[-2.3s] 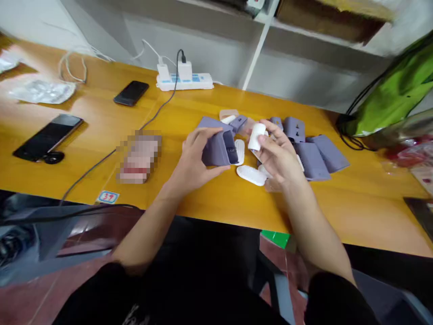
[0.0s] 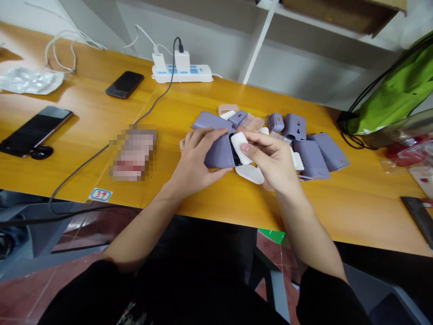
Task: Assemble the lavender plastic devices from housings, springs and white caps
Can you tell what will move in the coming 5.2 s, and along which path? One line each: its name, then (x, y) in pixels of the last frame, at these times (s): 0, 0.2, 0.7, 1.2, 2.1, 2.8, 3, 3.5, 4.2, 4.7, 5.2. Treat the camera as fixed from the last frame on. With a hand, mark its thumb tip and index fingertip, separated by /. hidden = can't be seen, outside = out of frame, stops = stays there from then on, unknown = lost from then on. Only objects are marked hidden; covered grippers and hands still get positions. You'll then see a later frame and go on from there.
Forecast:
lavender plastic housing: (220, 152) (220, 152) (221, 153) (221, 153) (225, 159) (225, 160) (224, 160) (223, 161) (214, 144) (219, 160) (211, 164)
white roller insert: (241, 147) (242, 147) (238, 146) (239, 146) (243, 154) (241, 153) (241, 154) (240, 158) (198, 126) (194, 155) (185, 158)
white oval brush pad: (250, 173) (250, 173) (250, 173) (250, 173) (250, 173) (250, 173) (250, 173) (250, 173) (247, 171) (252, 170) (255, 166)
left hand: (229, 167)/(227, 132) (229, 168)/(228, 131) (231, 168)/(229, 131) (231, 168)/(227, 131) (233, 173)/(236, 134) (228, 173)/(236, 138) (227, 173)/(237, 139) (225, 176)/(235, 143) (226, 151)/(205, 101) (205, 171)/(204, 142) (198, 174)/(199, 144)
right hand: (237, 144)/(235, 134) (238, 145)/(236, 134) (232, 147)/(231, 136) (236, 143)/(233, 132) (227, 137)/(236, 140) (234, 142)/(233, 141) (233, 142)/(233, 141) (228, 146)/(231, 147) (242, 178)/(243, 173) (246, 177)/(248, 171) (248, 169)/(250, 166)

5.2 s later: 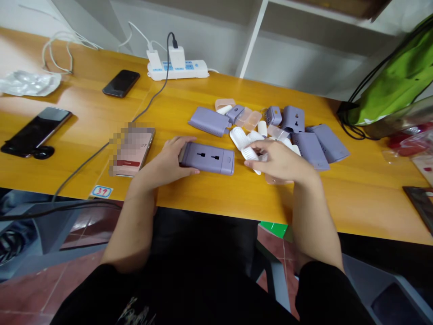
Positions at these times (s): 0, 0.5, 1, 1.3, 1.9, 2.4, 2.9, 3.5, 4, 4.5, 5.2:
lavender plastic housing: (208, 159) (215, 167) (213, 167) (212, 167) (214, 167) (215, 166) (215, 167) (204, 177) (210, 171) (207, 163) (208, 162)
white roller insert: (182, 153) (196, 159) (195, 159) (195, 159) (196, 162) (196, 162) (199, 180) (203, 205) (237, 178) (234, 164) (235, 162)
white oval brush pad: (251, 158) (225, 158) (223, 160) (221, 158) (222, 160) (221, 160) (219, 160) (205, 176) (215, 168) (212, 159) (212, 157)
translucent pink cap: (250, 119) (250, 119) (250, 119) (250, 119) (250, 119) (250, 119) (250, 119) (250, 119) (253, 118) (248, 135) (239, 163)
left hand: (197, 170)/(196, 140) (213, 178)/(210, 149) (214, 177)/(210, 148) (213, 177)/(208, 148) (211, 179)/(212, 149) (213, 179)/(213, 149) (214, 179)/(214, 150) (187, 167)/(188, 142) (195, 179)/(204, 153) (194, 172)/(198, 146) (196, 172)/(196, 146)
right hand: (245, 163)/(248, 160) (220, 167)/(216, 157) (220, 166)/(212, 158) (219, 166)/(211, 155) (226, 165)/(221, 159) (225, 164)/(218, 159) (223, 165)/(215, 158) (265, 141)/(264, 125) (250, 126)/(252, 113) unknown

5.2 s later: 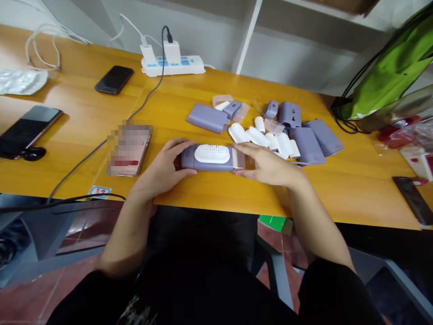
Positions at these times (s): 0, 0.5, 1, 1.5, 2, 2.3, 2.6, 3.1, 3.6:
lavender plastic housing: (208, 159) (207, 161) (208, 159) (208, 160) (180, 155) (174, 148) (177, 126) stops
white roller insert: (235, 158) (234, 162) (235, 160) (235, 160) (195, 136) (182, 127) hidden hidden hidden
white oval brush pad: (212, 153) (211, 156) (212, 154) (212, 156) (180, 148) (171, 140) (173, 118) (177, 112) (177, 112)
translucent pink cap: (239, 159) (238, 162) (238, 160) (238, 160) (197, 135) (184, 125) (185, 107) (186, 100) (186, 100)
lavender plastic housing: (208, 118) (208, 118) (208, 118) (208, 118) (208, 118) (209, 118) (223, 144) (226, 152) (210, 165)
white oval brush pad: (239, 134) (239, 134) (239, 134) (239, 134) (239, 134) hidden hidden hidden (258, 153)
left hand: (196, 169)/(196, 143) (196, 170)/(195, 143) (197, 169)/(195, 143) (197, 169)/(196, 143) (187, 178)/(166, 150) (185, 166)/(162, 139) (191, 144)/(167, 123) (222, 167)/(225, 135) (204, 175)/(216, 150)
right hand: (235, 172)/(226, 145) (236, 174)/(224, 146) (234, 174)/(225, 146) (229, 174)/(221, 144) (225, 143)/(216, 121) (219, 137)/(211, 122) (238, 158)/(227, 144) (236, 164)/(224, 137) (254, 162)/(242, 142)

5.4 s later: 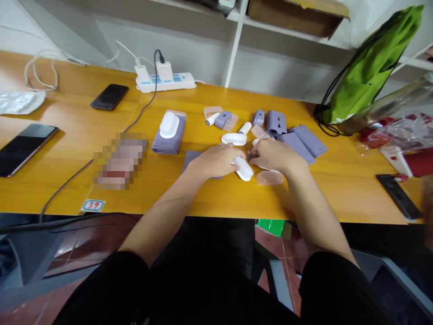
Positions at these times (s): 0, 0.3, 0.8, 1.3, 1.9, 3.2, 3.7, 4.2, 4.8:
small lavender spring plate: hidden hidden (240, 134) (213, 151) (217, 158) stops
small metal spring: hidden hidden (254, 125) (227, 151) (224, 157) (223, 158) stops
left hand: (234, 166)/(242, 160) (233, 166)/(239, 153) (245, 148)/(243, 126) (217, 161)/(214, 136) (221, 170)/(220, 143) (222, 174)/(218, 147) (221, 172)/(218, 146) stops
right hand: (254, 161)/(254, 162) (254, 159)/(253, 159) (236, 129)/(240, 129) (226, 158)/(215, 148) (224, 161)/(219, 158) (220, 158)/(226, 163) (225, 160)/(218, 158) (226, 163)/(218, 161) (223, 166)/(216, 164)

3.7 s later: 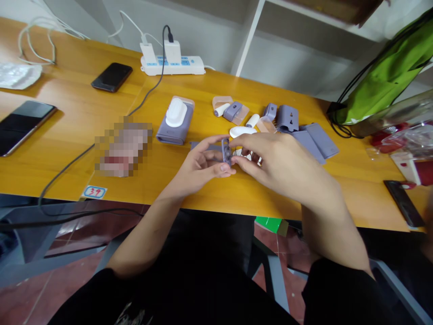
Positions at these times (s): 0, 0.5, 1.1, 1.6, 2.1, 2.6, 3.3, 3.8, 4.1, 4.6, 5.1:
small lavender spring plate: (226, 153) (226, 154) (225, 154) (226, 153) (226, 152) (225, 154) (224, 156) (222, 158) (221, 159) (222, 161) (223, 155)
left hand: (232, 167)/(229, 139) (231, 167)/(228, 138) (233, 170)/(230, 137) (232, 171)/(230, 137) (232, 171)/(229, 137) (230, 170)/(227, 143) (227, 166)/(226, 145) (223, 164)/(228, 147) (219, 161)/(229, 150) (220, 161)/(228, 156) (227, 171)/(228, 143)
right hand: (236, 155)/(228, 153) (238, 158)/(228, 156) (234, 161)/(226, 158) (234, 158)/(230, 160) (233, 159)/(233, 164) (234, 158)/(229, 159) (233, 157)/(228, 158) (231, 158)/(225, 156) (233, 160)/(223, 155) (232, 160)/(223, 157) (228, 161)/(226, 161)

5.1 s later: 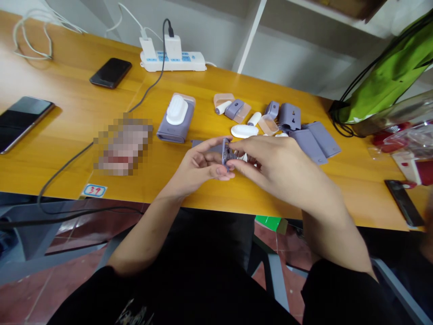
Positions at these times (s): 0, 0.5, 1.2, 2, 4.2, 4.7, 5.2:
lavender plastic housing: (202, 146) (202, 146) (202, 146) (215, 159) (210, 158) stops
small lavender spring plate: (225, 153) (227, 151) (236, 148) (272, 143) (315, 102) (312, 105) (304, 106)
small metal spring: (233, 155) (234, 153) (243, 150) (279, 150) (317, 114) (315, 115) (309, 118)
small lavender end piece: (234, 108) (234, 108) (234, 108) (234, 108) hidden (239, 127) (239, 127)
small lavender end piece: (273, 109) (273, 109) (273, 109) (273, 109) (273, 109) (273, 103) (273, 97)
left hand: (230, 170)/(230, 141) (235, 172)/(231, 136) (223, 150)/(225, 135) (211, 171)/(223, 145) unknown
right hand: (230, 160)/(229, 160) (228, 156)/(230, 159) (244, 155)/(236, 148) (276, 159)/(276, 150) (308, 121)/(311, 114) (306, 121)/(308, 113) (302, 122)/(305, 113)

